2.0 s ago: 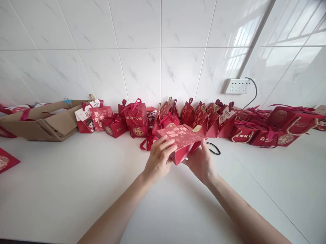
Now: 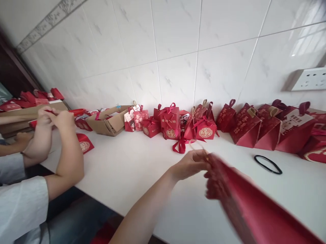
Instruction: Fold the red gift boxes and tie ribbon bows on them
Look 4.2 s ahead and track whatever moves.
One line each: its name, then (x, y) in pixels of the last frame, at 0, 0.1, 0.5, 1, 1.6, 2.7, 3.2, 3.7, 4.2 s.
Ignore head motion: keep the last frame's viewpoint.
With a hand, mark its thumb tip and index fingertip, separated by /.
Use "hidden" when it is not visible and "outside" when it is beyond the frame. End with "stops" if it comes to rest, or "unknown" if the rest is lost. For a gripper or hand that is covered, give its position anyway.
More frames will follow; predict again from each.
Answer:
red floral triangular gift box with gold loop: (250, 203) (227, 196) (208, 169) (225, 157) (234, 157) (217, 148) (220, 146) (291, 172) outside
left hand: (213, 162)/(211, 162) (210, 155)/(204, 157) (196, 141)/(196, 147) (202, 142)/(208, 143) (218, 161)/(220, 145) (191, 137)/(198, 138) (211, 154)/(204, 148) (223, 182)/(220, 188) (223, 180)/(211, 184)

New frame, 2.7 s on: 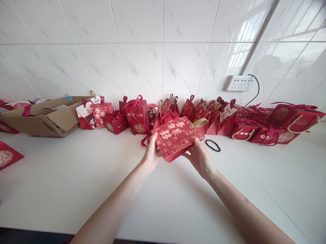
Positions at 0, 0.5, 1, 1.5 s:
red floral triangular gift box with gold loop: (178, 138) (181, 136) (224, 150) (255, 187)
left hand: (157, 131)/(163, 131) (173, 145)/(169, 139) (183, 168)/(181, 173) (183, 166)/(174, 172)
right hand: (195, 136)/(186, 135) (189, 139)/(186, 138) (216, 172)/(212, 164) (259, 208)/(249, 204)

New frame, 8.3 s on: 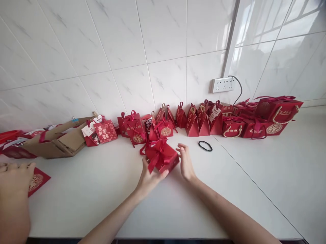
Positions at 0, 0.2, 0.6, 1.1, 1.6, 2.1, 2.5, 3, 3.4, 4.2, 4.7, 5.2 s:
small red gift box with ribbon bow and gold emblem: (162, 156) (167, 149) (162, 154) (163, 152) (163, 149) (160, 149) (159, 152) (160, 153) (161, 152) (161, 152) (165, 156) (163, 159)
left hand: (166, 169)/(155, 156) (172, 160)/(161, 149) (151, 148)/(155, 150) (154, 142)/(152, 140) (166, 154)/(159, 143) (161, 151)/(158, 149) (158, 147)/(156, 147) (158, 150)/(155, 151) (156, 149)/(155, 154) (154, 150)/(153, 156) (160, 148)/(162, 152) (165, 155)/(167, 151)

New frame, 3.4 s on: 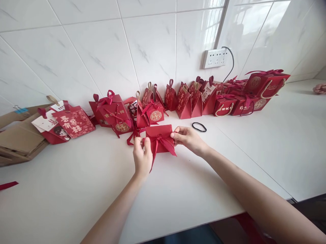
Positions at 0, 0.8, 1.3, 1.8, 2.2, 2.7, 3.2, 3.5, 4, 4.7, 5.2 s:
small red gift box with ribbon bow and gold emblem: (159, 140) (161, 139) (164, 144) (165, 148) (165, 149) (163, 150) (167, 148) (167, 149) (167, 152) stops
left hand: (147, 136)/(146, 143) (145, 138)/(144, 146) (152, 135)/(154, 139) (159, 143)/(161, 137) (154, 141)/(157, 138) (152, 143)/(162, 144) (166, 144)/(164, 143) (160, 143)/(166, 141) (162, 144)/(164, 140) (167, 147)/(169, 143) (167, 146)/(168, 144)
right hand: (170, 133)/(176, 136) (173, 129)/(180, 136) (173, 127)/(178, 133) (164, 148)/(160, 136) (163, 156)/(165, 148) (172, 162)/(174, 163) (172, 139)/(188, 147) (174, 145)/(186, 151) (174, 148)/(185, 155) (177, 154)/(182, 159) (182, 162)/(190, 168)

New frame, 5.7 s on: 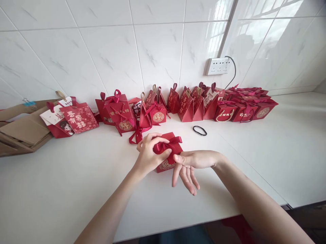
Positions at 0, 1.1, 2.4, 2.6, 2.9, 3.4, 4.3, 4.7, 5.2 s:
small red gift box with ribbon bow and gold emblem: (167, 152) (166, 151) (162, 140) (160, 139) (163, 140) (163, 141) (158, 141) (161, 144) (160, 141)
left hand: (170, 149)/(169, 144) (151, 133)/(149, 132) (151, 136)/(148, 144) (149, 135)/(149, 141) (150, 135)/(150, 140) (152, 137)/(150, 143) (149, 137)/(143, 133) (146, 136)/(148, 129) (156, 141)/(150, 130)
right hand: (171, 157)/(178, 191) (169, 143)/(174, 147) (173, 133)/(179, 141) (172, 135)/(177, 140) (172, 134)/(177, 141) (174, 131)/(176, 138) (174, 130)/(174, 137) (180, 126)/(175, 135) (171, 134)/(173, 136)

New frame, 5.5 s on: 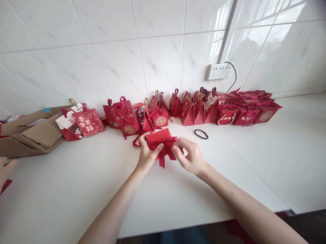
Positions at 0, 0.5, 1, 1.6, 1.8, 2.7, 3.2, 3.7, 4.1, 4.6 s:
small red gift box with ribbon bow and gold emblem: (161, 143) (162, 142) (162, 144) (162, 144) (166, 144) (163, 141) (164, 141) (166, 142) (168, 139) (168, 134)
left hand: (162, 142)/(150, 133) (162, 141)/(150, 133) (162, 142)/(150, 134) (163, 143)/(151, 134) (166, 144)/(152, 133) (153, 138)/(150, 144) (153, 137)/(150, 144) (161, 140)/(153, 143) (165, 146)/(159, 140) (163, 143)/(158, 149)
right hand: (170, 146)/(176, 152) (158, 164)/(163, 175) (159, 173)/(167, 182) (173, 148)/(183, 158) (171, 138)/(181, 141) (171, 136)/(178, 140) (175, 132)/(179, 139) (168, 157)/(172, 122) (172, 151)/(175, 120) (166, 152)/(182, 120)

